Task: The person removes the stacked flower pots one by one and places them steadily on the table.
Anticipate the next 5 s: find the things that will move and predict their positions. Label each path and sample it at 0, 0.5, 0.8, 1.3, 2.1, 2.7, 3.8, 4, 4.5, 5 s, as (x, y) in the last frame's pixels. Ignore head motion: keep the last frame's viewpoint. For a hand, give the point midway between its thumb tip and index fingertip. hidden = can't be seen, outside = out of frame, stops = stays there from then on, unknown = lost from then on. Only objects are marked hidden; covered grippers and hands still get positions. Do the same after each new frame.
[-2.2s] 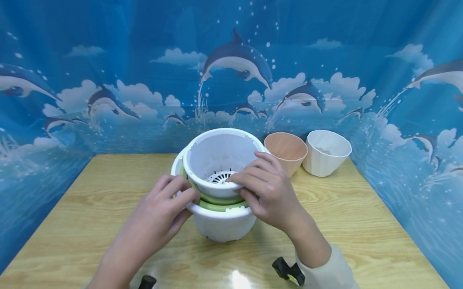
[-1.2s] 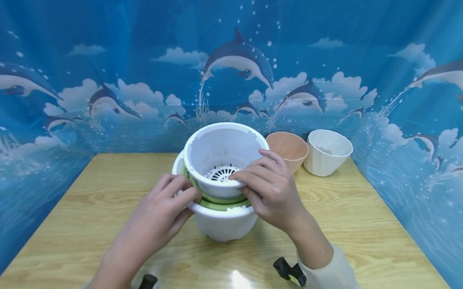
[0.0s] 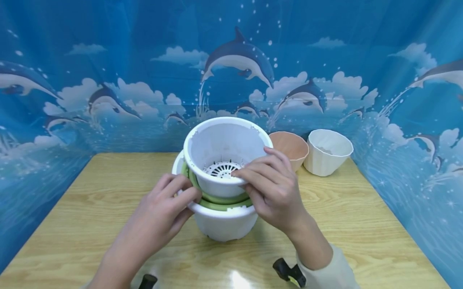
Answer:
small white round flower pot: (228, 158) (228, 156) (228, 156) (230, 153) (233, 149) (238, 140) (278, 114) (286, 112) (283, 116) (274, 123)
small green flower pot with label: (218, 200) (218, 200) (218, 199) (219, 199) (219, 200) (219, 197) (202, 175) (202, 176) (197, 178) (195, 180)
large green flower pot: (218, 207) (217, 207) (217, 206) (218, 207) (219, 207) (219, 207) (204, 185) (204, 186) (200, 187) (197, 190)
large white round flower pot: (222, 210) (222, 209) (222, 209) (223, 209) (223, 209) (222, 209) (203, 196) (203, 196) (198, 197) (196, 200)
left hand: (199, 206) (199, 206) (199, 206) (199, 205) (199, 205) (199, 206) (201, 223) (200, 224) (197, 227) (195, 231)
right hand: (237, 178) (237, 176) (238, 176) (240, 176) (245, 177) (256, 172) (289, 153) (292, 148) (286, 145) (277, 147)

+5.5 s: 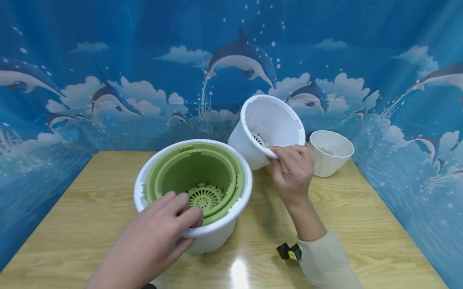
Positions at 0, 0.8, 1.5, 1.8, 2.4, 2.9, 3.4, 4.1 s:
small white round flower pot: (266, 132) (256, 143) (253, 151) (250, 153) (248, 154) (248, 154) (247, 151) (246, 149)
right hand: (270, 150) (258, 156) (253, 160) (251, 162) (248, 167) (251, 170) (246, 167) (245, 164)

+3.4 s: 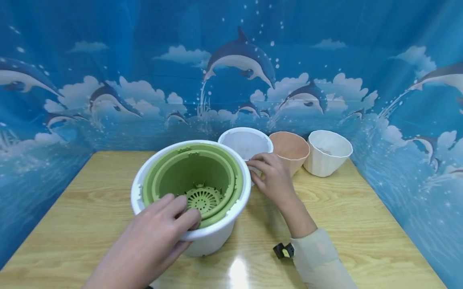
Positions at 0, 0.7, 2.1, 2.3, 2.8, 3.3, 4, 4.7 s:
small green flower pot with label: (193, 182) (193, 182) (195, 183) (197, 182) (207, 180) (219, 180) stops
large green flower pot: (195, 192) (195, 192) (197, 193) (199, 192) (207, 191) (218, 189) stops
large white round flower pot: (194, 201) (194, 203) (195, 202) (197, 201) (206, 200) (218, 197) stops
left hand: (196, 236) (196, 237) (196, 236) (196, 236) (195, 230) (197, 224) stops
right hand: (245, 167) (244, 164) (223, 199) (224, 200) (226, 204) (231, 208) stops

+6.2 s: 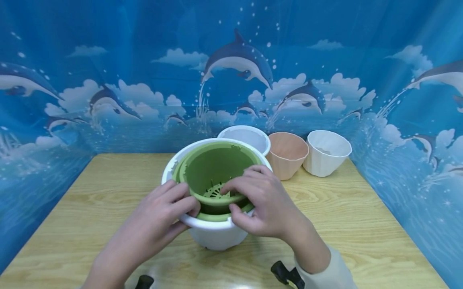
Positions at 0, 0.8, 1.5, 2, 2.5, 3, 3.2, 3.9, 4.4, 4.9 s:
small green flower pot with label: (219, 177) (221, 177) (222, 177) (221, 177) (223, 175) (223, 176) (224, 175) (224, 171) (228, 165) (232, 159)
right hand: (225, 200) (227, 196) (227, 196) (227, 197) (229, 193) (229, 193) (229, 191) (232, 186) (237, 180) (243, 177)

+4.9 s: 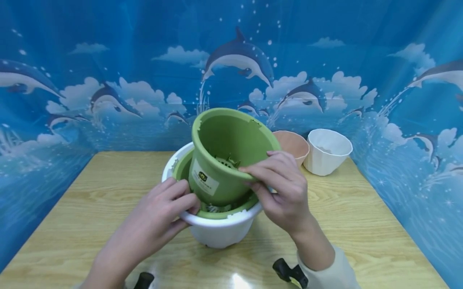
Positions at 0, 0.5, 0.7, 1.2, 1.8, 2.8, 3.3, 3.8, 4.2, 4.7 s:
small green flower pot with label: (232, 157) (239, 146) (244, 141) (257, 133) (282, 123) (309, 124) (310, 152) (315, 169) (316, 178) (321, 181)
large green flower pot: (218, 192) (218, 191) (218, 189) (219, 182) stops
right hand: (242, 175) (256, 169) (263, 167) (280, 162) (303, 151) (322, 133) (326, 135) (322, 144) (318, 153) (312, 162)

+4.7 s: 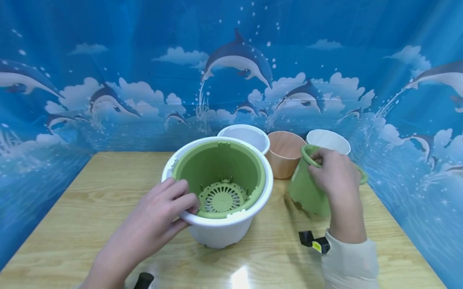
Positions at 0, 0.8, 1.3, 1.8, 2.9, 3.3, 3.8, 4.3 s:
right hand: (310, 162) (299, 178) (293, 173) (267, 162) (220, 219) (223, 221) stops

